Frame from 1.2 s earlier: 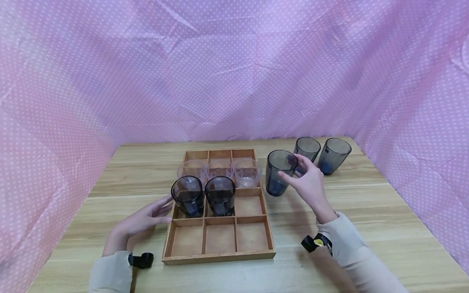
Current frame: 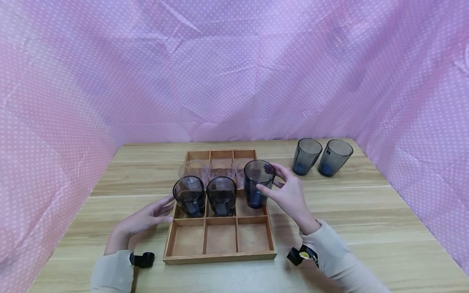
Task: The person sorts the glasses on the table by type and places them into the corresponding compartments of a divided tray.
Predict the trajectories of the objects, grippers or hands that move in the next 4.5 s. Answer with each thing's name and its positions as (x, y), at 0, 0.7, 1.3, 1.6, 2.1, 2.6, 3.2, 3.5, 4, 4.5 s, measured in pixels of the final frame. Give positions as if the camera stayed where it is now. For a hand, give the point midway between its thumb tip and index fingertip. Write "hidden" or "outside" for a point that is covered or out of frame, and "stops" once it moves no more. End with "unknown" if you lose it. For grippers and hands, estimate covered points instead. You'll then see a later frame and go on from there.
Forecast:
smoky gray glass tumbler: (258, 183) (257, 189) (255, 193) stops
right hand: (261, 175) (260, 183) (257, 188) (257, 189) (257, 190) (268, 186) (284, 177) (296, 170) (312, 157) (315, 150)

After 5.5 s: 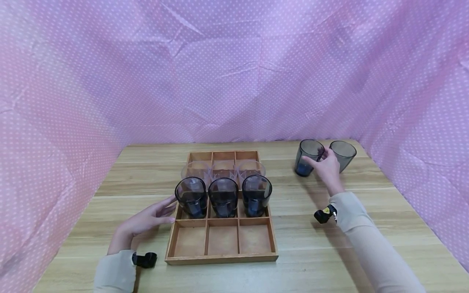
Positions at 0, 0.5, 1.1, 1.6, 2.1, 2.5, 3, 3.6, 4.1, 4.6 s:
smoky gray glass tumbler: (309, 158) (307, 159) (307, 161) (304, 169) (303, 181) (303, 190) (299, 198) (281, 205) (253, 212) (228, 216)
right hand: (311, 152) (310, 153) (312, 156) (309, 164) (306, 177) (306, 186) (300, 195) (281, 202) (253, 210) (228, 213)

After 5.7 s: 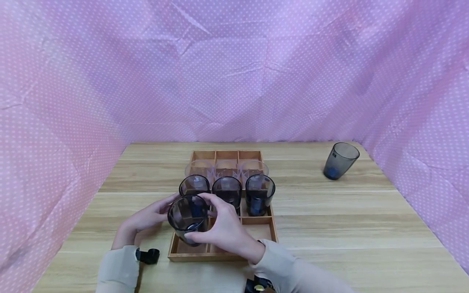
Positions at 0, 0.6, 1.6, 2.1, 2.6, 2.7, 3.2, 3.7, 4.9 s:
right hand: (186, 217) (186, 219) (186, 226) (187, 225) (198, 222) (201, 221) (215, 218) (237, 219) (301, 189)

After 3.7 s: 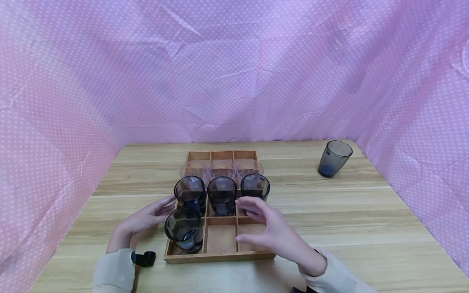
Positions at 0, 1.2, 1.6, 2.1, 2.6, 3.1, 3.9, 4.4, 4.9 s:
right hand: (234, 221) (297, 189) (313, 180) (333, 170) (347, 163) (345, 155) (338, 151) (337, 154) (332, 157)

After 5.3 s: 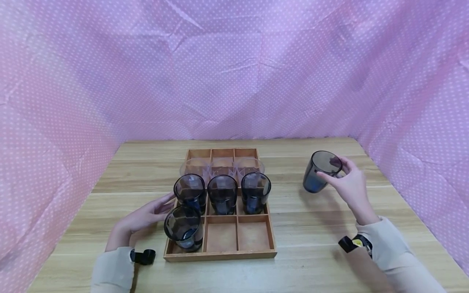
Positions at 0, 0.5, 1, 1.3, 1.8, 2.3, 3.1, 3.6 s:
smoky gray glass tumbler: (321, 171) (314, 184) (303, 194) (289, 200) (262, 208) (238, 213) (225, 220) (223, 226)
right hand: (326, 165) (318, 179) (306, 190) (292, 196) (264, 205) (238, 211) (223, 217) (222, 223)

